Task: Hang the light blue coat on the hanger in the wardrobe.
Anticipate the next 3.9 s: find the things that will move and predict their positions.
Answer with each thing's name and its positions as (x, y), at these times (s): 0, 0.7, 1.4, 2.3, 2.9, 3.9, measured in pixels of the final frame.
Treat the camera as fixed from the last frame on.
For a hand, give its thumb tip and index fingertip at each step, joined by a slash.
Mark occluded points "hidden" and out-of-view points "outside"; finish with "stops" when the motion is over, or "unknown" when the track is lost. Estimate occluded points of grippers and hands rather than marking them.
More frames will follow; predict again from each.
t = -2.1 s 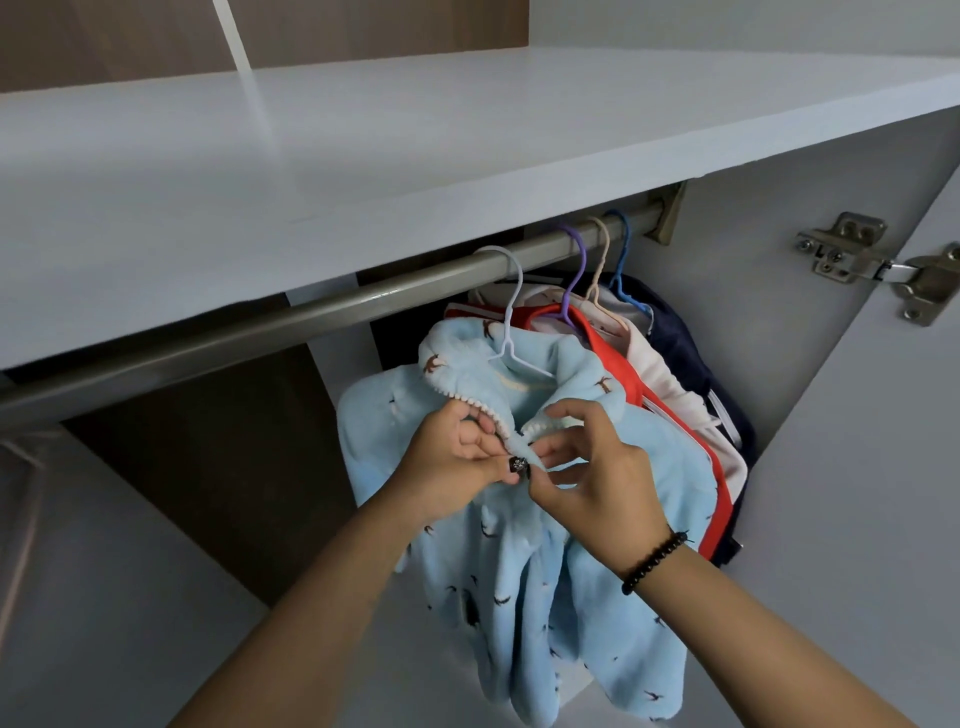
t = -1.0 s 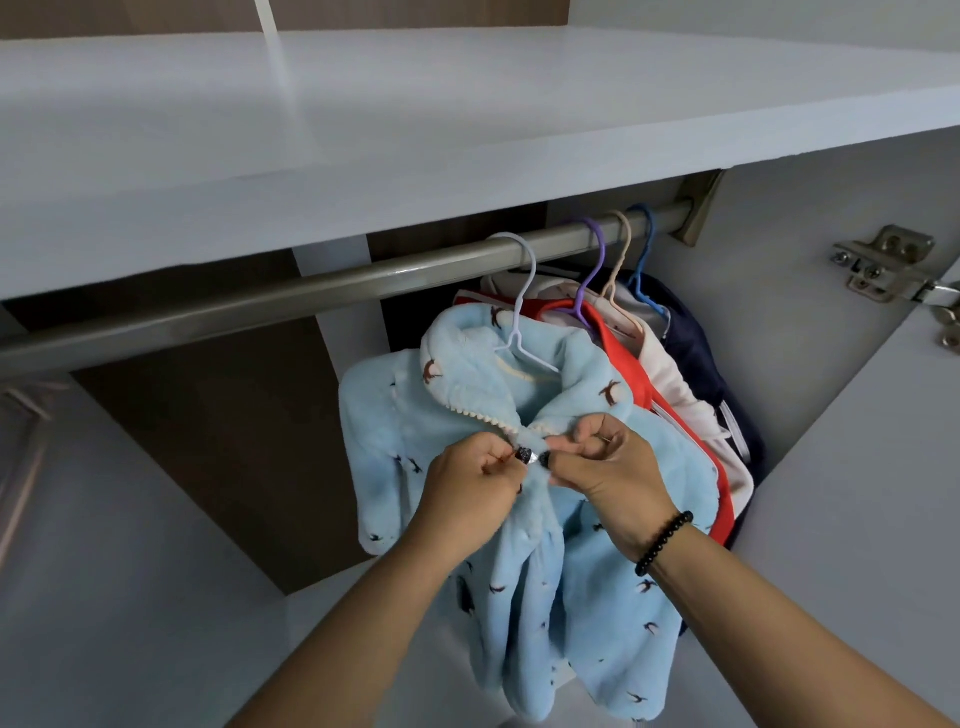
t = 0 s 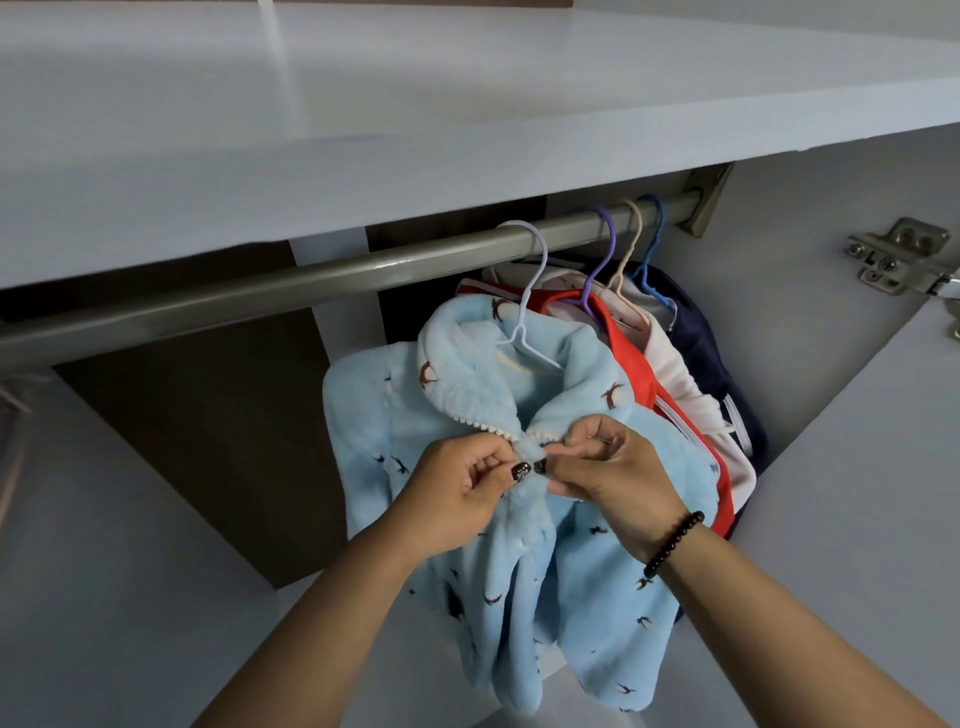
light blue fleece coat: (522, 495) (509, 456) (530, 447) (521, 441) (519, 464) (510, 509)
left hand: (513, 466)/(513, 480) (497, 482)/(506, 495) (495, 347)/(450, 317) (460, 326)/(430, 302) (418, 338)/(389, 315) (466, 458)/(447, 422)
right hand: (542, 466)/(563, 445) (533, 486)/(549, 477) (552, 380)/(592, 356) (542, 365)/(571, 355) (519, 377)/(540, 356) (566, 485)/(563, 481)

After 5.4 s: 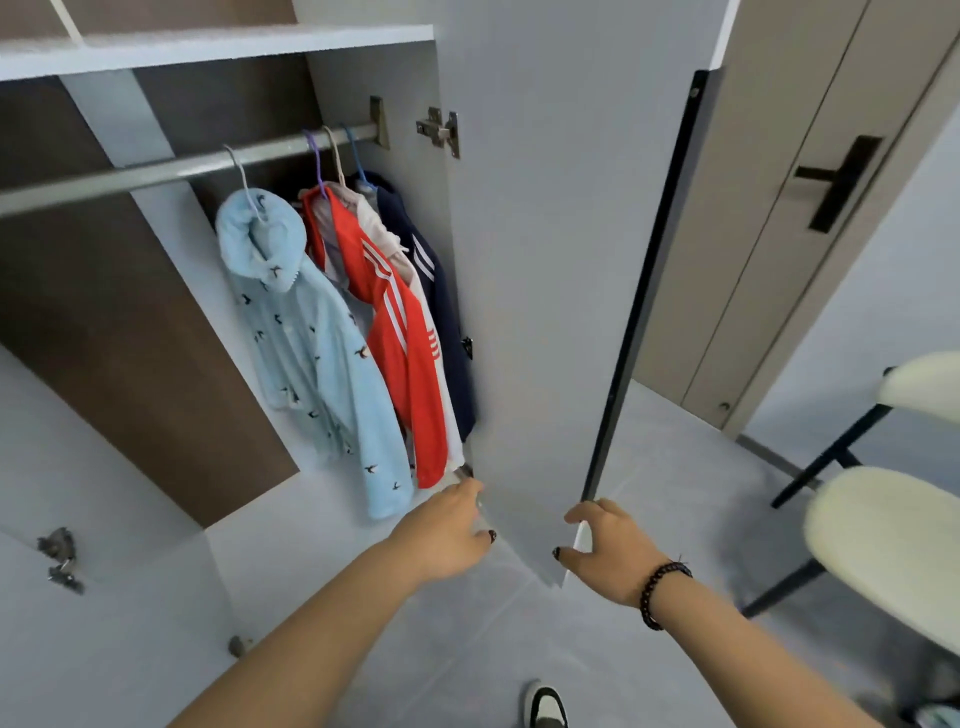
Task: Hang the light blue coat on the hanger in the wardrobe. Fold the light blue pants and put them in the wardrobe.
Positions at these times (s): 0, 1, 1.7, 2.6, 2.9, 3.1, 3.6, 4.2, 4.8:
left hand: (494, 527)/(486, 483) outside outside outside outside outside outside (944, 236)/outside (732, 404)/(725, 388)
right hand: (553, 542)/(564, 510) outside outside outside outside outside outside outside/(958, 341) (889, 264)/(832, 259)

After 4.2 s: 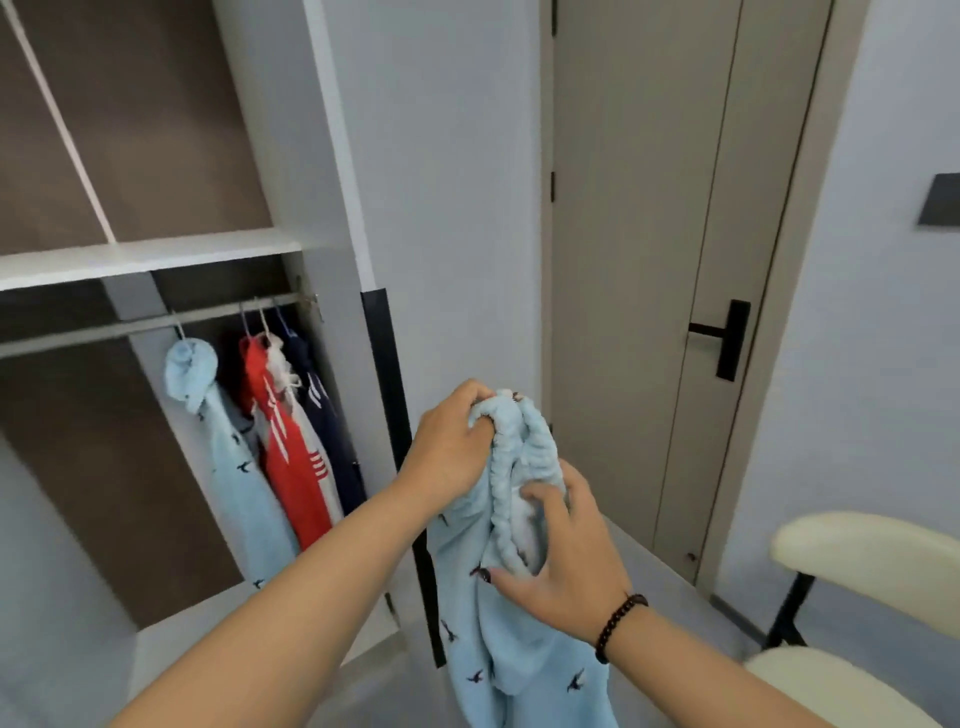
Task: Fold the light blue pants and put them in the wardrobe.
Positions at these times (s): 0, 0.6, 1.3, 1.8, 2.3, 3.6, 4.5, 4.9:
light blue fleece pants: (502, 593) (429, 604) (373, 665) (334, 709) outside outside hidden hidden
left hand: (482, 412)/(500, 416) (222, 528)/(255, 517) (173, 548)/(129, 577) (207, 538)/(207, 536) (263, 588)/(270, 533) outside unknown
right hand: (491, 561)/(516, 497) (500, 428)/(462, 421) (534, 409)/(511, 423) (467, 505)/(460, 492) (302, 531)/(272, 541) outside/(2, 649) unknown

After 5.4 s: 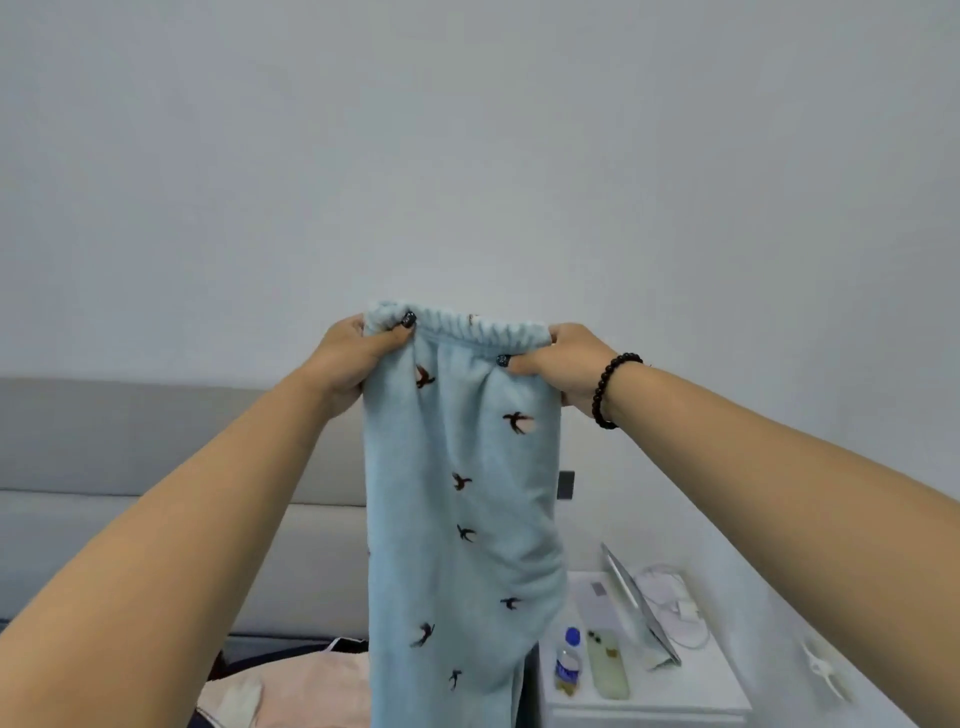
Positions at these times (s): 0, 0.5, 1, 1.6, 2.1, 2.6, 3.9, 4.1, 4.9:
light blue fleece pants: (462, 518) (324, 489) hidden (260, 582) outside hidden outside outside hidden
left hand: (413, 332)/(418, 332) (122, 101)/(171, 90) unknown
right hand: (506, 369)/(509, 363) (444, 207)/(464, 163) unknown

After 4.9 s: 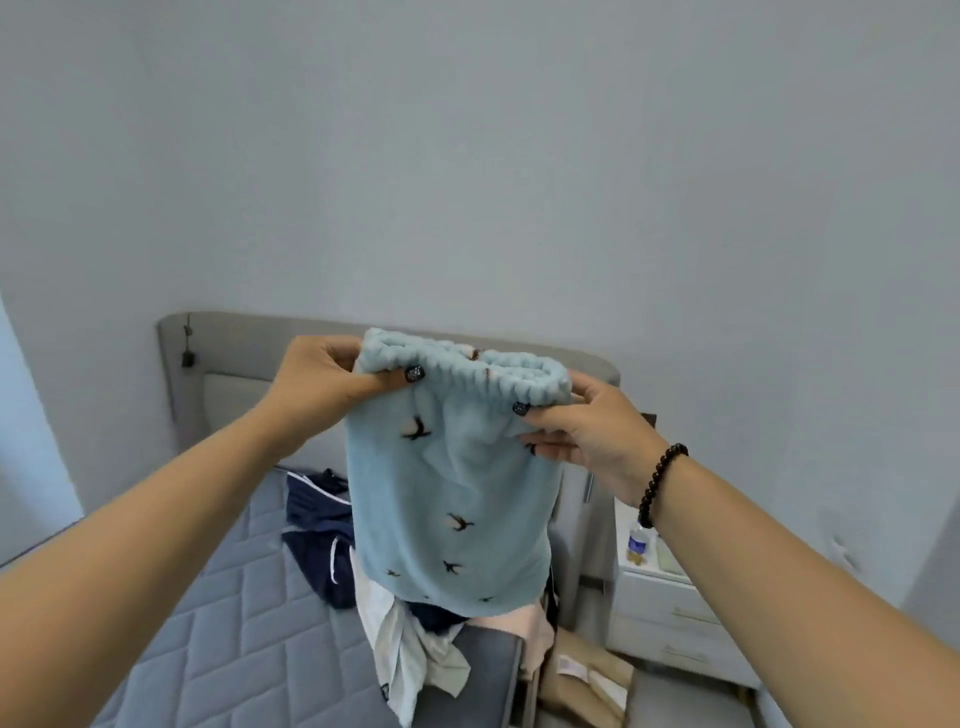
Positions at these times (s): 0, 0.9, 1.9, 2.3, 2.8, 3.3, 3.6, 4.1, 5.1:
light blue fleece pants: (454, 480) outside (451, 313) (445, 346) (448, 444) (450, 347) (456, 298) (444, 599) (432, 727)
left hand: (414, 379)/(401, 367) (404, 664)/(404, 650) (412, 186)/(408, 190) (399, 235)/(396, 231) (411, 233)/(409, 258) (408, 179)/(412, 179) (393, 153)/(398, 153) (381, 520)/(385, 491) (404, 631)/(400, 623)
right hand: (517, 421)/(517, 384) (477, 704)/(478, 674) (481, 226)/(487, 209) (490, 257)/(490, 244) (491, 261)/(495, 247) (491, 192)/(481, 175) (496, 169)/(489, 146) (511, 544)/(503, 491) (470, 636)/(469, 621)

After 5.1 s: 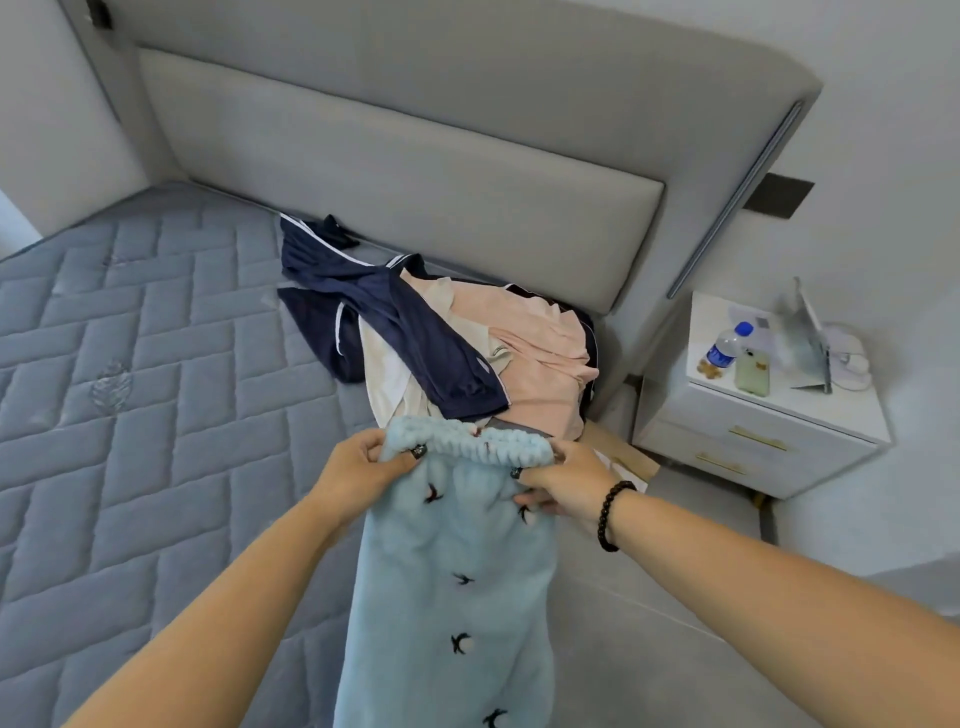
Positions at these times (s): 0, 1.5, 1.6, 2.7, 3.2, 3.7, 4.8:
light blue fleece pants: (454, 585) (452, 669) (458, 634) (455, 537) (458, 523) (577, 495) outside
left hand: (419, 457)/(413, 443) outside (385, 670)/(373, 671) (427, 512)/(383, 512) (421, 489)/(419, 505) (550, 438)/(543, 440) outside
right hand: (518, 478)/(516, 454) outside (532, 713)/(529, 699) (491, 512)/(509, 509) (501, 503)/(501, 517) (631, 498)/(614, 508) unknown

